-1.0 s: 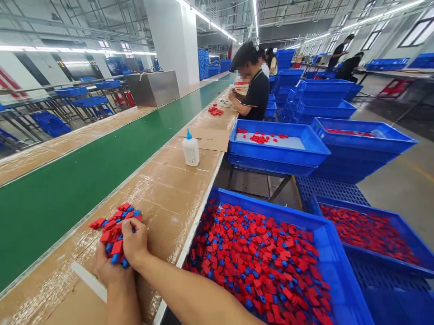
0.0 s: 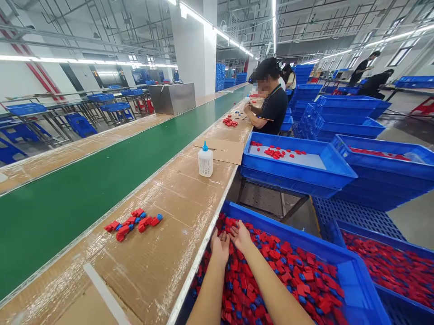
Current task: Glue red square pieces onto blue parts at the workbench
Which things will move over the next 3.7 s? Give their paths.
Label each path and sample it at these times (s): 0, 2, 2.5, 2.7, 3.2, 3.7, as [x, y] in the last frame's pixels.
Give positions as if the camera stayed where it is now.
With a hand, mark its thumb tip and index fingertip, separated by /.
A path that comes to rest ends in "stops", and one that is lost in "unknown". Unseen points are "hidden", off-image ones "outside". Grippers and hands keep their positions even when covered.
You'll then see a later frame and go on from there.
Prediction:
handful of red-and-blue assembled pieces: [132, 223] hidden [252, 254] [307, 280] hidden hidden

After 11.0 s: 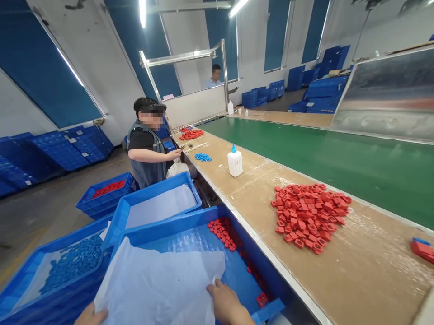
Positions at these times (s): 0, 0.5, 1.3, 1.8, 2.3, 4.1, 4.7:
white liner sheet: [161, 287] [171, 292] [180, 264] stops
handful of red square pieces: hidden [226, 243] [230, 241] [227, 242] [225, 236] [227, 253] [223, 232]
right hand: [218, 307]/[208, 291] [225, 305]/[218, 296] [236, 255]/[244, 249] [236, 253]/[239, 245] [229, 237]/[233, 234] [236, 243]/[229, 244] [228, 226]/[223, 222]

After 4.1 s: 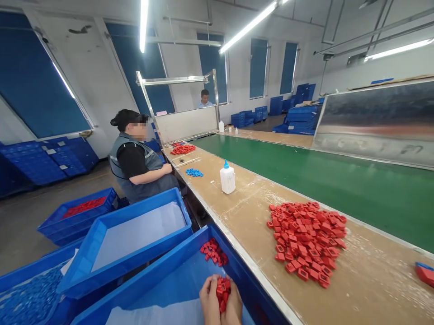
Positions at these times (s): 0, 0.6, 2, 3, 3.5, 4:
white liner sheet: [161, 315] [161, 315] outside outside stops
handful of red square pieces: [222, 292] [217, 264] hidden hidden hidden hidden
handful of red square pieces: hidden hidden [244, 322] outside outside outside
left hand: [221, 276]/[223, 281] [218, 256]/[217, 251] [205, 315]/[202, 295] outside outside outside
right hand: [232, 277]/[223, 278] [223, 255]/[217, 251] [251, 309]/[247, 299] outside/[255, 321] outside outside

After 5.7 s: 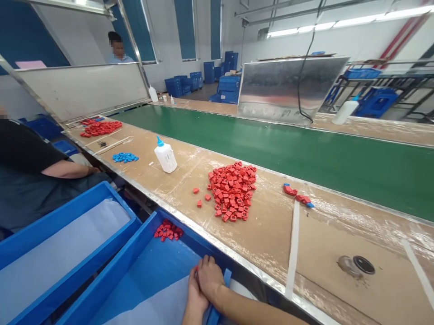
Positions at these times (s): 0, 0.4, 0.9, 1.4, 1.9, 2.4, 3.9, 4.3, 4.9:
handful of red square pieces: [198, 272] [169, 221] [223, 171] hidden hidden hidden hidden hidden hidden
handful of red square pieces: [168, 232] [168, 232] [168, 232] [168, 232] [167, 231] [174, 235] [167, 243] [152, 233] [223, 171]
left hand: [198, 261]/[209, 257] [175, 211]/[180, 210] [225, 161]/[225, 165] [159, 238]/[156, 232] [171, 228]/[164, 222] [172, 234]/[171, 226] [163, 240]/[165, 237] [147, 230]/[151, 225] [217, 159]/[221, 164]
right hand: [203, 268]/[203, 264] [178, 218]/[177, 214] [223, 175]/[224, 168] [179, 255]/[177, 235] [179, 248]/[181, 241] [178, 241]/[179, 237] [173, 232]/[169, 237] [162, 220]/[156, 221] [232, 160]/[227, 168]

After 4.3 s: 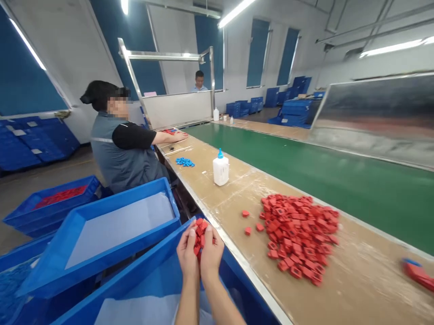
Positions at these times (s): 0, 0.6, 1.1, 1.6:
handful of red square pieces: [199, 237] [296, 198] hidden hidden
single red square piece: hidden [218, 278] [218, 278] [200, 252]
left hand: [195, 232]/[197, 227] [287, 181]/[292, 188] [210, 226]/[208, 222] [222, 239]/[217, 233]
right hand: [211, 228]/[203, 226] [310, 187]/[298, 196] [340, 254]/[316, 245] outside

